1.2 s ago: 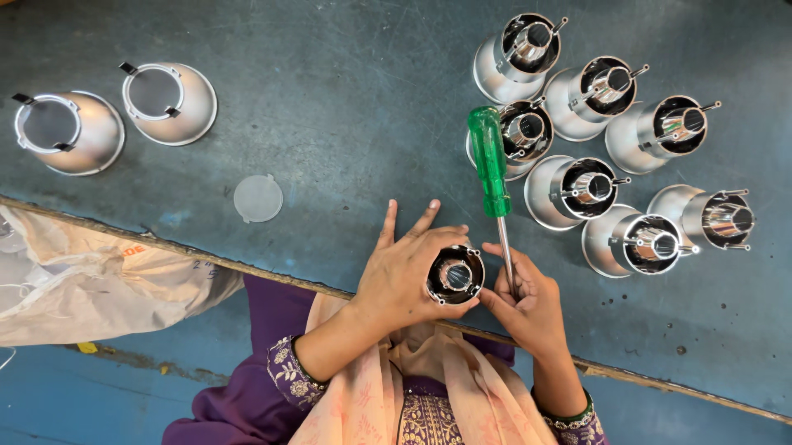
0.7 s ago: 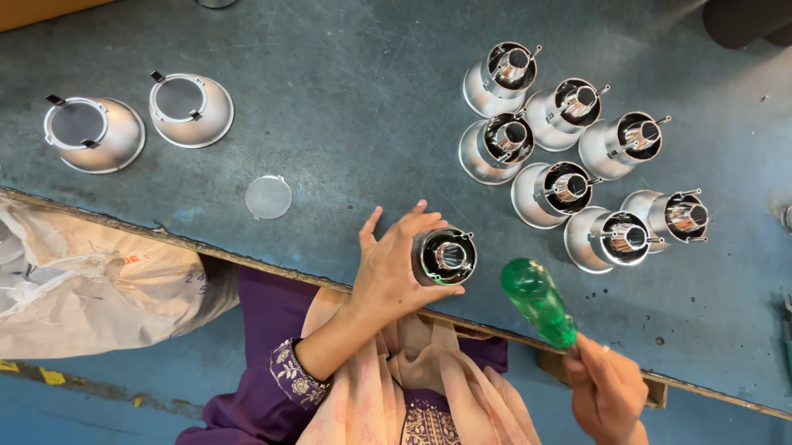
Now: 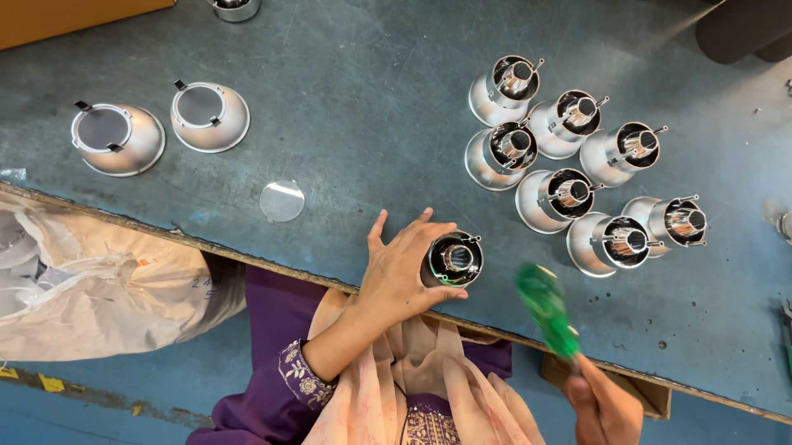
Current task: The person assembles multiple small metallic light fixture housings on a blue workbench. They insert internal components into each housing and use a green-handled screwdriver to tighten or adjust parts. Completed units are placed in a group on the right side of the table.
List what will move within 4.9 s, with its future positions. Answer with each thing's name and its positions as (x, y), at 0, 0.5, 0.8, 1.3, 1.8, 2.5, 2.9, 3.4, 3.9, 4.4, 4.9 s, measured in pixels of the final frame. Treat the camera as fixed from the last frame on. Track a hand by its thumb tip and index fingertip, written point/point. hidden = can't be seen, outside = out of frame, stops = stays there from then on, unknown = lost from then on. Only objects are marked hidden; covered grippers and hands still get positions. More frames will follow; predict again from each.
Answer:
green-handled screwdriver: (558, 331) (559, 322) (510, 289) (525, 232) (507, 257) (523, 263) (532, 307) (541, 329) (473, 269) (599, 218) (583, 212)
silver housing with chrome insert: (452, 261) (436, 255) (426, 235) (429, 236) (425, 237) (439, 239) (442, 237) (443, 239) (438, 231) (438, 187) (468, 107)
left hand: (465, 298)/(446, 226) (430, 286)/(451, 213) (444, 284)/(420, 188) (452, 265)/(413, 207) (430, 278)/(427, 193) (448, 273)/(445, 196) (450, 273)/(452, 202) (449, 275)/(453, 205) (447, 275)/(437, 181) (448, 221)/(439, 151) (397, 125)/(374, 64)
right hand: (565, 371)/(564, 346) (564, 379)/(551, 357) (544, 356)/(535, 328) (568, 314)/(555, 264) (538, 328)/(536, 290) (547, 336)/(547, 301) (565, 373)/(562, 340) (557, 375)/(554, 344) (544, 343)/(526, 295) (560, 287)/(548, 258) (548, 285)/(540, 254)

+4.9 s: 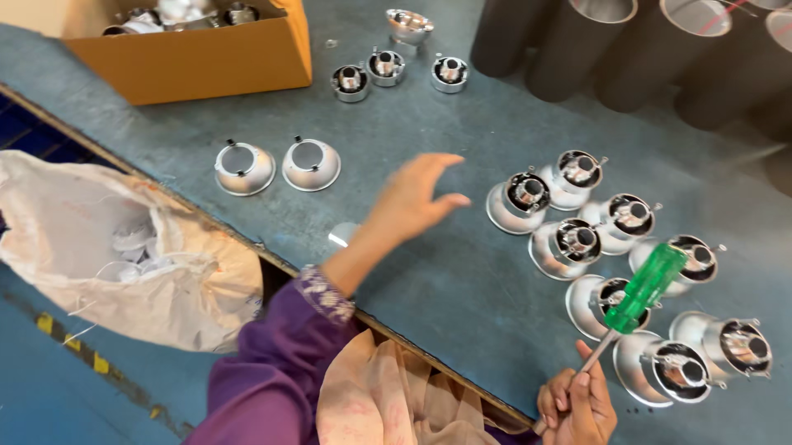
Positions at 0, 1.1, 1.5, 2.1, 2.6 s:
green-handled screwdriver: (626, 311) (617, 305) (619, 307) (614, 310) (560, 281)
small chrome reflector insert: (450, 74) (450, 74) (462, 71) (455, 250) (482, 236)
left hand: (461, 202)/(452, 156) (468, 160)/(474, 115) (444, 83)/(449, 69) (422, 259)/(432, 247) (472, 253)/(471, 212)
right hand: (585, 378)/(579, 345) (580, 374)/(576, 342) (584, 367)/(581, 339) (580, 369)/(573, 340) (499, 352)/(531, 320)

